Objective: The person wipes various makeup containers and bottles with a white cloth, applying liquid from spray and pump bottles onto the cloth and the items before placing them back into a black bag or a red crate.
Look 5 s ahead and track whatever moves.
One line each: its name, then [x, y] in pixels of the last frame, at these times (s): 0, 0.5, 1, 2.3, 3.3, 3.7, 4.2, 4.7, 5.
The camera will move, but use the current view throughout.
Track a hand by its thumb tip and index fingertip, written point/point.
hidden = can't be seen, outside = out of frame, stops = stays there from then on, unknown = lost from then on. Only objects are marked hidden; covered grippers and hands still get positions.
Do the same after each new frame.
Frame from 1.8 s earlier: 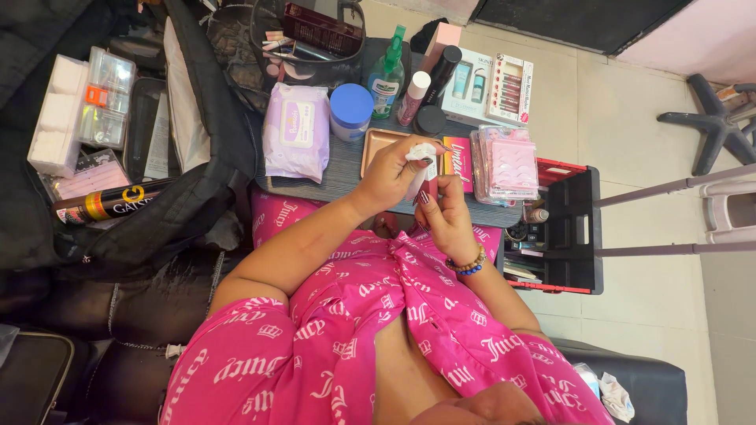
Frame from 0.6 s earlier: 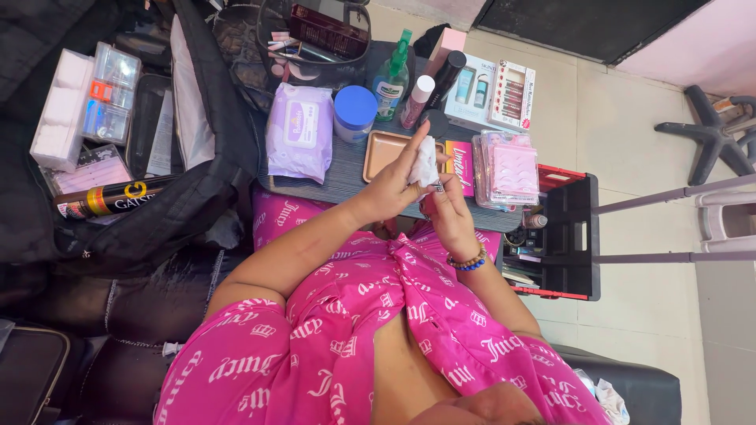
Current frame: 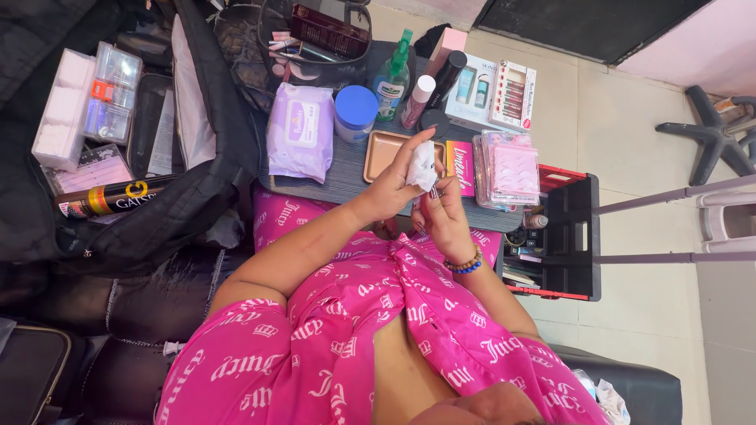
white wipe cloth: [422, 165] [391, 134] [411, 147] [403, 155] [411, 160] [380, 139] [414, 166] [398, 187] [389, 157]
slim red and white lip product box: [428, 191] [425, 175] [419, 184] [421, 176] [425, 188] [405, 173] [423, 144] [426, 177] [415, 199]
left hand: [429, 183]/[432, 136] [402, 135]/[413, 125] [418, 155]/[419, 144] [414, 161]/[426, 133] [418, 164]/[424, 137] [387, 132]/[410, 131] [422, 171]/[434, 160] [388, 191]/[414, 170] [388, 174]/[394, 146]
right hand: [430, 193]/[431, 190] [420, 199]/[432, 187] [411, 200]/[426, 187] [424, 196]/[418, 194] [415, 198]/[428, 180] [417, 204]/[405, 198] [423, 181]/[413, 181] [447, 175]/[446, 171] [437, 188]/[436, 179]

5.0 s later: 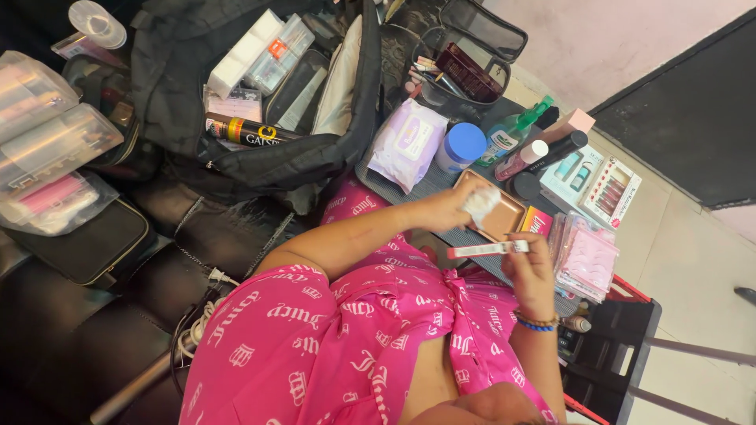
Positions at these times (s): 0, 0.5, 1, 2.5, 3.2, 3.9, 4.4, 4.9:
white wipe cloth: [480, 203] [493, 238] [493, 233] [482, 248] [381, 98] [423, 109] [417, 239] [416, 239]
slim red and white lip product box: [488, 249] [487, 249] [487, 248] [482, 256] [393, 76] hidden hidden hidden
left hand: [472, 217]/[488, 195] [491, 242]/[488, 252] [491, 236]/[488, 254] [476, 261]/[491, 242] [395, 63]/[389, 62] [431, 121]/[427, 111] [420, 252]/[420, 236] [415, 252]/[417, 237]
right hand: [514, 248]/[515, 240] [500, 248]/[503, 242] [504, 246]/[508, 240] [484, 262]/[494, 249] [474, 304]/[486, 277] [534, 359]/[526, 352] [536, 346]/[546, 343] [546, 344]/[545, 343]

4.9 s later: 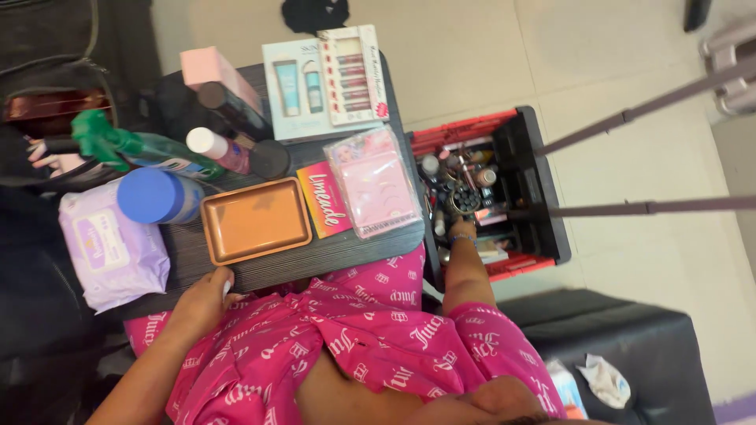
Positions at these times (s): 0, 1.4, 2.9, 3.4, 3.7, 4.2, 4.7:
white wipe cloth: [227, 286] [192, 314] [140, 326] [159, 343] [139, 329] [136, 331] [161, 358]
foundation bottle with black cap: hidden [208, 274] [216, 288] [217, 281] [208, 293] [230, 277] [229, 270]
left hand: [237, 297]/[226, 282] [198, 316]/[202, 263] [152, 349]/[140, 337] [165, 352]/[155, 344] [151, 351]/[137, 337] [146, 344]/[134, 335] [162, 360]/[157, 354]
right hand: [455, 215]/[458, 211] [231, 265]/[219, 223] [231, 299]/[214, 270] [231, 296]/[215, 260] [226, 302]/[206, 275] [244, 277]/[226, 271] [244, 273]/[228, 263]

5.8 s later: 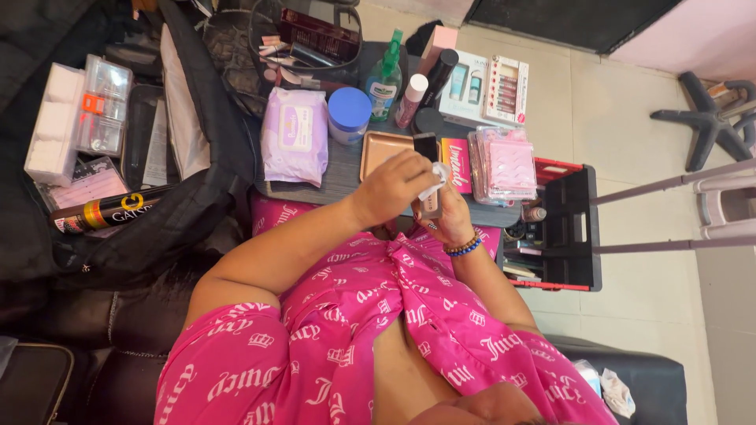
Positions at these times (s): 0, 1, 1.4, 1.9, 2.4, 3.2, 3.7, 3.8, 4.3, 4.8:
white wipe cloth: [435, 181] [423, 170] [424, 174] [423, 182] [421, 179] [436, 184] [430, 153] [426, 138] [430, 170] [427, 179]
foundation bottle with black cap: [428, 179] [433, 167] [440, 161] [448, 159] [451, 161] [432, 170] [414, 185] [410, 186] [424, 180] [423, 186]
left hand: [428, 183]/[439, 173] [417, 185]/[425, 174] [415, 192]/[422, 182] [418, 193]/[423, 182] [419, 191]/[420, 181] [432, 187]/[437, 177] [428, 163]/[428, 154] [424, 145]/[422, 139] [426, 173]/[428, 166] [421, 180]/[427, 174]
right hand: [445, 177]/[422, 174] [456, 164]/[422, 157] [464, 160]/[441, 139] [470, 158]/[452, 133] [470, 163]/[452, 139] [439, 175]/[428, 156] [429, 177]/[415, 160] [427, 180]/[412, 162] [444, 177]/[427, 158] [440, 181]/[424, 164]

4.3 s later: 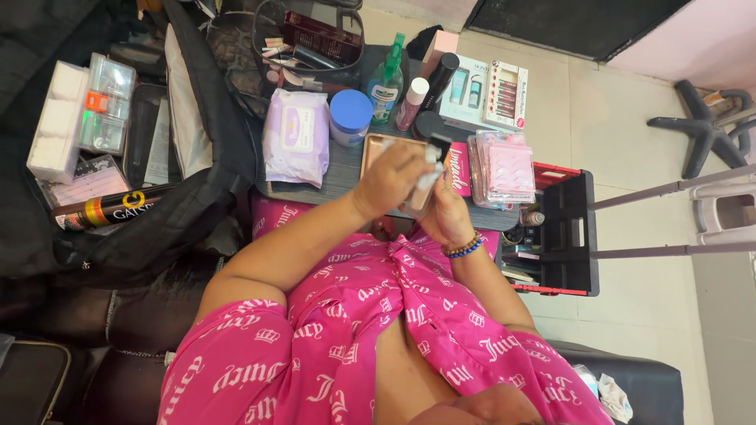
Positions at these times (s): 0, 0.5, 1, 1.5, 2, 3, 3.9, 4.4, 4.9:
white wipe cloth: [430, 169] [427, 177] [421, 139] [415, 158] [419, 149] [406, 147] [422, 162] [424, 144] [439, 171]
foundation bottle with black cap: [424, 179] [423, 186] [419, 182] [420, 189] [419, 194] [416, 189] [425, 193] stops
left hand: [427, 172]/[428, 165] [422, 179]/[427, 172] [415, 153]/[418, 144] [418, 166]/[428, 136] [423, 156]/[423, 144] [421, 152]/[428, 139] [431, 166]/[435, 134] [417, 155]/[420, 133] [434, 193]/[435, 183]
right hand: [444, 177]/[427, 158] [441, 180]/[424, 164] [438, 181]/[419, 163] [442, 182]/[410, 177] [437, 181]/[412, 180] [442, 178]/[422, 168] [445, 173]/[422, 166] [449, 169]/[420, 180] [446, 175]/[427, 165]

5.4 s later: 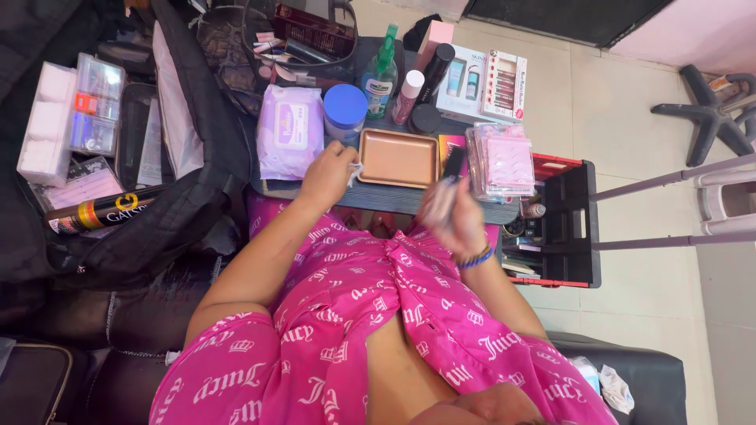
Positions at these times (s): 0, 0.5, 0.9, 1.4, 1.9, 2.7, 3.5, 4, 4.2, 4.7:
white wipe cloth: [354, 172] [348, 151] [331, 157] stops
foundation bottle with black cap: [444, 189] [447, 172] [439, 174] [430, 171] [413, 196] [390, 170] [411, 169] [411, 164] [477, 156] [396, 174]
left hand: [351, 165]/[353, 159] [355, 163]/[357, 155] [420, 213]/[415, 167] [403, 198]/[411, 159] [409, 176]/[426, 155] [341, 98]/[397, 72] [380, 108]/[420, 91] [420, 154]/[426, 120] [373, 113]/[400, 85] [349, 103]/[398, 76]
right hand: [468, 178]/[443, 171] [461, 165]/[435, 158] [458, 171]/[430, 153] [480, 173]/[444, 147] [431, 199]/[404, 175] [394, 194]/[399, 159] [426, 172]/[408, 150] [414, 186]/[425, 138] [464, 173]/[514, 134] [391, 200]/[408, 151]

